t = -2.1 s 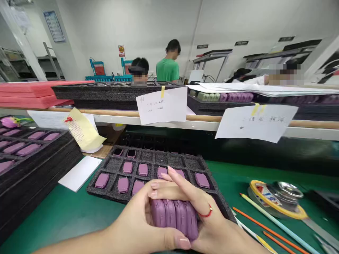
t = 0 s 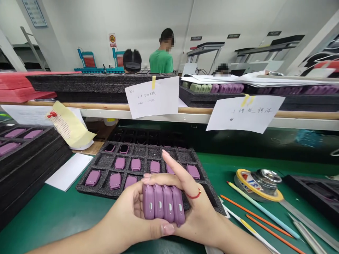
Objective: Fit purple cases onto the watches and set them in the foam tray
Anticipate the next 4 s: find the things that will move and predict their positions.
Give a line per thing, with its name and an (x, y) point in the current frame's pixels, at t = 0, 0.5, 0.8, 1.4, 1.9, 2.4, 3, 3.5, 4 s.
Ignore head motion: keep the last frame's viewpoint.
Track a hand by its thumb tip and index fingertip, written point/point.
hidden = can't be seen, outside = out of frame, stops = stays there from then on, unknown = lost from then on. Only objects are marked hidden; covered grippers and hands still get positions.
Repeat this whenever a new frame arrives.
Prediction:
purple smartwatch body: (178, 205) (172, 202) (177, 202) (176, 206) (172, 222) (168, 216) (169, 210) (162, 203) (155, 198)
purple smartwatch body: (168, 203) (163, 201) (167, 201) (166, 205) (161, 212) (157, 216) (160, 209) (152, 201) (146, 199)
purple smartwatch body: (158, 201) (154, 199) (158, 200) (157, 198) (151, 211) (147, 219) (150, 215) (145, 199) (139, 200)
purple smartwatch body: (148, 201) (145, 200) (148, 200) (148, 198) (141, 212) (136, 220) (141, 221) (138, 197) (132, 195)
left hand: (178, 231)/(170, 198) (174, 229)/(164, 183) (174, 232)/(166, 180) (164, 200)/(165, 176) (170, 221)/(169, 192) (176, 238)/(166, 195) (171, 229)/(171, 193) (174, 223)/(167, 179) (150, 185)/(164, 197)
right hand: (149, 230)/(165, 152) (143, 218)/(160, 149) (148, 219)/(166, 152) (150, 214)/(162, 157) (147, 224)/(160, 172) (186, 235)/(180, 158) (148, 231)/(150, 161) (150, 208)/(144, 174) (153, 217)/(162, 211)

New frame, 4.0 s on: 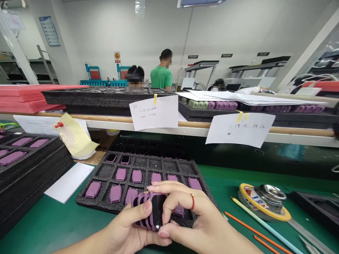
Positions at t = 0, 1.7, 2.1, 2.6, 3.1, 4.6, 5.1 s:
purple smartwatch body: (158, 212) (156, 216) (158, 216) (166, 188) (184, 166) (184, 169) (184, 169)
purple smartwatch body: (149, 213) (145, 213) (144, 220) (154, 211) (157, 210) (154, 218) (153, 219)
purple smartwatch body: (142, 214) (139, 215) (138, 220) (147, 215) (148, 213) (142, 221) (141, 221)
purple smartwatch body: (135, 208) (133, 209) (137, 213) (142, 218) (141, 214) (136, 223) (135, 222)
left hand: (153, 198)/(166, 211) (147, 199)/(163, 196) (146, 194)/(166, 211) (154, 193)/(160, 197) (157, 200)/(163, 200) (148, 189)/(161, 202) (149, 191)/(164, 205)
right hand: (155, 233)/(165, 227) outside/(147, 224) (153, 241)/(154, 196) (167, 192)/(164, 171) (181, 164)/(179, 157) (175, 201)/(179, 212) (179, 197)/(175, 191)

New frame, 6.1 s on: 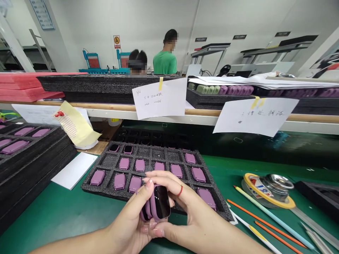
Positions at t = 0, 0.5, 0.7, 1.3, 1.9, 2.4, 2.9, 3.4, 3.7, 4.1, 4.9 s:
purple smartwatch body: (161, 202) (160, 213) (160, 212) (158, 208) (161, 208) (174, 143) (172, 155) stops
purple smartwatch body: (149, 207) (146, 214) (147, 212) (144, 212) (146, 210) (152, 201) (158, 203) (159, 204) (157, 205) (157, 205) (161, 209)
left hand: (154, 178)/(168, 203) (154, 183)/(174, 199) (153, 182)/(172, 198) (152, 182)/(166, 196) (151, 181)/(167, 201) (157, 179)/(162, 195) (153, 175)/(165, 197) (153, 176)/(166, 197) (152, 176)/(170, 194) (150, 177)/(167, 197) (151, 177)/(169, 204)
right hand: (156, 231)/(146, 182) (187, 176)/(188, 174) (184, 185)/(180, 186) (157, 235)/(151, 221) (158, 225)/(156, 188) (171, 146)/(173, 141) (157, 233)/(159, 198) (171, 189)/(176, 198) (201, 169)/(201, 165) (189, 231)/(164, 222) (156, 228)/(158, 189)

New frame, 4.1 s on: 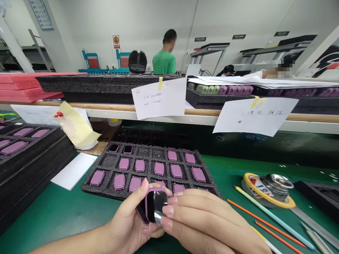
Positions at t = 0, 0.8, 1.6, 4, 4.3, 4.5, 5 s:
purple smartwatch body: (156, 206) (160, 210) (157, 153) stops
purple smartwatch body: (143, 210) (143, 212) (149, 198) (157, 202) (158, 203) (159, 205) (157, 205)
left hand: (150, 178)/(166, 197) (150, 178)/(169, 205) (153, 172)/(161, 196) (155, 177)/(176, 188) (152, 178)/(172, 193) (155, 182)/(167, 197) (151, 174)/(156, 194)
right hand: (189, 232)/(163, 223) (156, 229)/(158, 190) (154, 150)/(154, 145) (182, 229)/(157, 222) (167, 228)/(155, 224) (152, 226)/(152, 192) (157, 220)/(154, 186)

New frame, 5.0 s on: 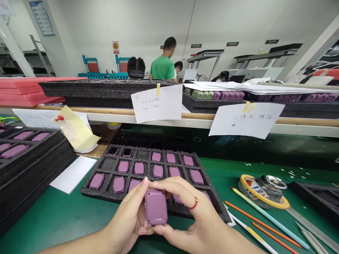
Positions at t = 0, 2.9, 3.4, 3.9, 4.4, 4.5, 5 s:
purple smartwatch body: (156, 207) (143, 153) stops
stack of purple smartwatch bodies: hidden hidden hidden (166, 146) (163, 187) (167, 190) (176, 195)
right hand: (157, 221)/(154, 187) (165, 145)/(165, 143) (165, 144)/(165, 141) (161, 153)/(164, 141) (157, 202)/(150, 163) (159, 203)/(153, 160) (163, 206)/(171, 155)

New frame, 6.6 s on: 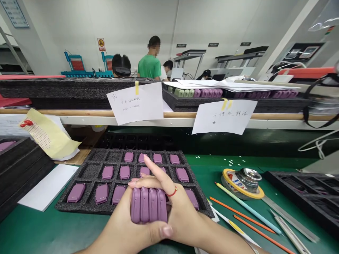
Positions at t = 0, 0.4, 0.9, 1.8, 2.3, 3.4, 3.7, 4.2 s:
stack of purple smartwatch bodies: (149, 205) (148, 207) (150, 217) (156, 215) (159, 219) (148, 219) (147, 223) (150, 226)
left hand: (170, 219)/(153, 183) (170, 226)/(151, 186) (172, 237)/(151, 189) (170, 250)/(161, 190) (159, 214)/(164, 187) (171, 239)/(164, 194) (167, 234)/(164, 203) (160, 227)/(166, 203)
right hand: (136, 223)/(144, 158) (137, 232)/(144, 158) (135, 246)/(146, 162) (142, 237)/(148, 164) (146, 235)/(151, 163) (155, 190)/(135, 194) (172, 162)/(162, 152) (159, 194)/(137, 171)

